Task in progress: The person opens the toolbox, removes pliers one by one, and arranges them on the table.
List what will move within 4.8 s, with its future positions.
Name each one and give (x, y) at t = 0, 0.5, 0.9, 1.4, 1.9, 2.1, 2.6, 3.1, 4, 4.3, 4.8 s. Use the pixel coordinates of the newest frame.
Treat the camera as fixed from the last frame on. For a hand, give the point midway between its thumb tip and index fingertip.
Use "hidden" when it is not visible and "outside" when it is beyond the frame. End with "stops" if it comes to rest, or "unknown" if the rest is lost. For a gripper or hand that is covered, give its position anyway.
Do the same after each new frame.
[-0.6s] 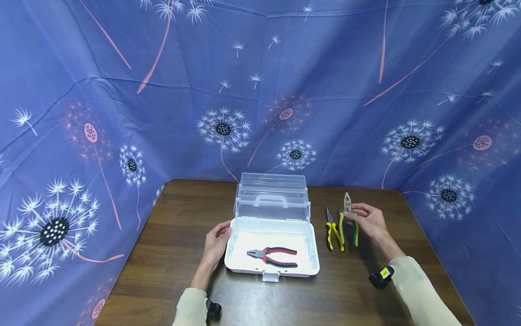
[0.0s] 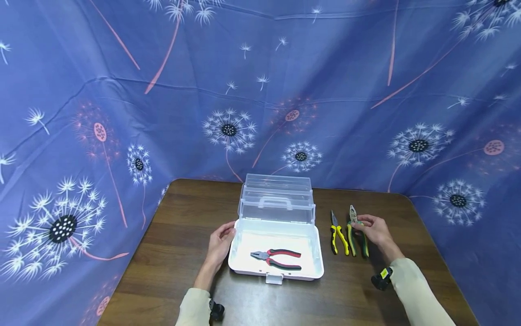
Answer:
right hand: (360, 223) (361, 226) (363, 226) (362, 224) (350, 224) (344, 226) (323, 232) (299, 248) (279, 258) (277, 259) (272, 267)

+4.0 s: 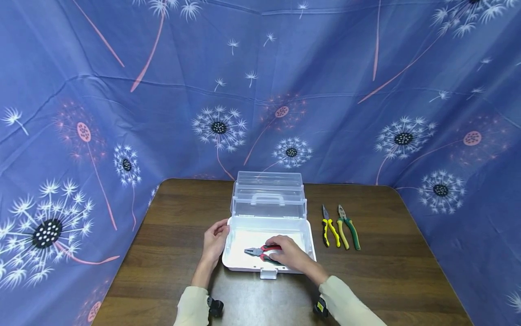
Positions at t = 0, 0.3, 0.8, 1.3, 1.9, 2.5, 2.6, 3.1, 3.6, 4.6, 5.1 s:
red and black combination pliers: (267, 253) (267, 253) (264, 259) (265, 257) (272, 248) (289, 235) (294, 232) (315, 225) (343, 220) (369, 224) (366, 227)
right hand: (273, 253) (270, 255) (266, 262) (264, 263) (271, 250) (293, 231) (299, 229) (320, 222) (347, 216) (372, 218) (373, 222)

